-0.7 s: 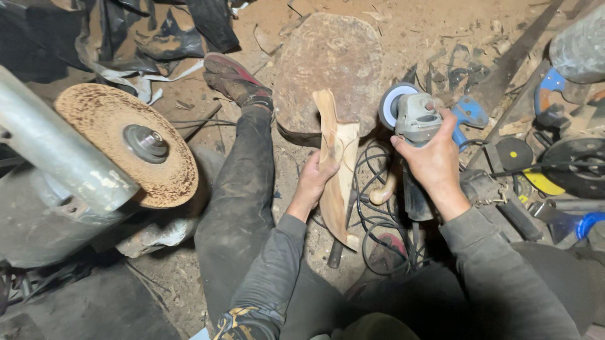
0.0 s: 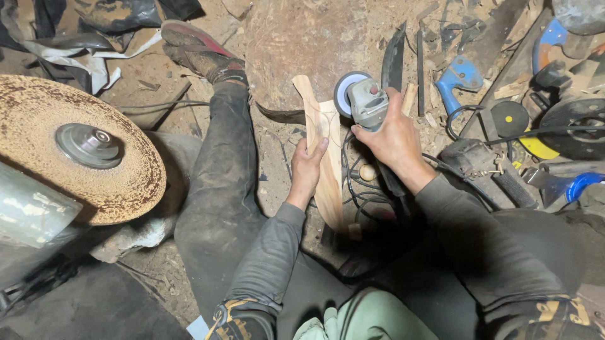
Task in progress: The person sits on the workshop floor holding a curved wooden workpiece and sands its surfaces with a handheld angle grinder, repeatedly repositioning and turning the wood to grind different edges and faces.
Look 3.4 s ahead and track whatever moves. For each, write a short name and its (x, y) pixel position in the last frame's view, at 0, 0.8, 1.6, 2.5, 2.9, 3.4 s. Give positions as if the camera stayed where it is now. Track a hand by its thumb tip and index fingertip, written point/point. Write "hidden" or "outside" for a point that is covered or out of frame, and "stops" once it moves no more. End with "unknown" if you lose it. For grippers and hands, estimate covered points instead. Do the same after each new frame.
curved wooden workpiece: (324, 156) (321, 91) (285, 105) (285, 107) (285, 108) (292, 111)
grey angle grinder with blue disc: (369, 109) (420, 92) (371, 114) (376, 103) (370, 112) (380, 96)
left hand: (328, 136)/(323, 138) (330, 87)/(311, 87) (315, 83)/(295, 86) (315, 85)/(296, 85) (315, 86)/(295, 83) (316, 91)/(293, 89)
right hand: (355, 129)/(390, 90) (395, 111)/(440, 74) (365, 139)/(389, 95) (367, 129)/(395, 84) (363, 137)/(390, 92) (367, 120)/(402, 78)

